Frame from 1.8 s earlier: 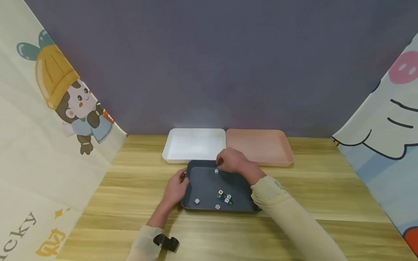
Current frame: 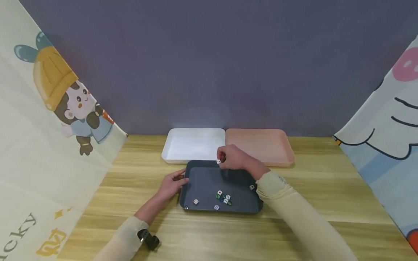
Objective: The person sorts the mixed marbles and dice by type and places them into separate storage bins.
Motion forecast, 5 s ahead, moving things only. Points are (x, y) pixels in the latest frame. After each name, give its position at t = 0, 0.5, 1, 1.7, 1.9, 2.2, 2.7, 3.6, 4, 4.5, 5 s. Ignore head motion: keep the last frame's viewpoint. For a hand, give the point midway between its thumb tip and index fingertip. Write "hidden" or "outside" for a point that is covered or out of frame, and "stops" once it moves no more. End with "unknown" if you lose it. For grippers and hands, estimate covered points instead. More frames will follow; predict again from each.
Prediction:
small white die: (219, 162) (234, 137) (240, 130) (232, 132) (232, 134) (232, 137) stops
right hand: (221, 164) (236, 140) (243, 131) (234, 135) (235, 136) (234, 139) (237, 138) (228, 140) (222, 169) (204, 200) (199, 206)

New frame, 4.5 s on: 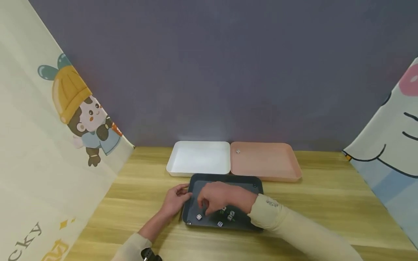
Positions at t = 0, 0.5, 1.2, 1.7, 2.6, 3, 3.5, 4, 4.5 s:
small white die: (199, 217) (199, 217) (199, 211) (212, 189) (247, 148) (249, 139) (245, 139) (243, 144) (244, 149)
right hand: (205, 215) (200, 221) (201, 215) (214, 194) (247, 151) (250, 141) (247, 140) (245, 146) (245, 151)

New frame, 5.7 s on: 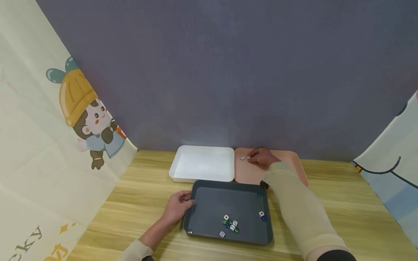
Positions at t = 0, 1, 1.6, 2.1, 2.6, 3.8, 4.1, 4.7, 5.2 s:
small white die: (226, 217) (226, 217) (226, 217) (226, 217) (226, 216) (227, 188) (237, 172) (251, 150) (260, 147)
right hand: (251, 160) (252, 157) (227, 201) (230, 215) (227, 218) (229, 193) (239, 177) (253, 153) (263, 149)

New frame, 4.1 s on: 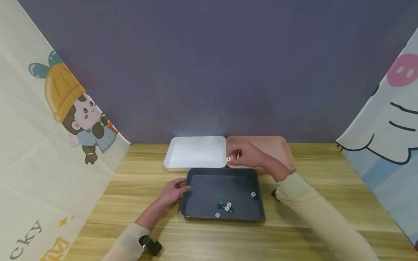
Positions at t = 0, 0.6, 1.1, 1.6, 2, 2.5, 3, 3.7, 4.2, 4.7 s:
small white die: (229, 159) (242, 138) (250, 134) (247, 136) (246, 139) (244, 141) (244, 144) stops
right hand: (230, 163) (243, 140) (253, 136) (250, 138) (248, 143) (246, 143) (246, 145) (247, 147) (247, 141) (228, 156)

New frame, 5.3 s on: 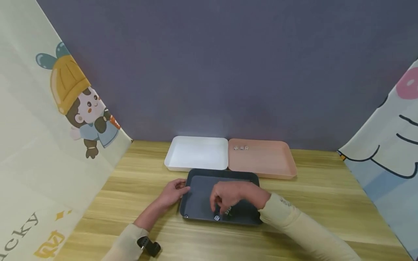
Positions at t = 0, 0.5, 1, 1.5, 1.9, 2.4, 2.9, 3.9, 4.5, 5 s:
small white die: (217, 217) (217, 218) (217, 217) (215, 213) (214, 201) (219, 182) (231, 164) (254, 138) (255, 141) (252, 143)
right hand: (218, 215) (219, 223) (219, 221) (218, 218) (217, 205) (221, 187) (232, 166) (255, 139) (260, 144) (255, 145)

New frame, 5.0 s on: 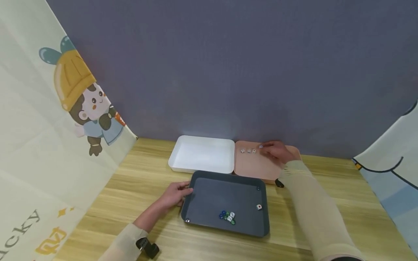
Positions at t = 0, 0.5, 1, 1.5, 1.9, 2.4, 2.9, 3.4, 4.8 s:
small white die: (232, 215) (232, 215) (232, 215) (232, 215) (232, 215) (232, 215) (232, 215) (231, 215) (231, 176)
right hand: (264, 149) (260, 152) (261, 153) (263, 153) (265, 152) (230, 188) (236, 214) (236, 218) (233, 180)

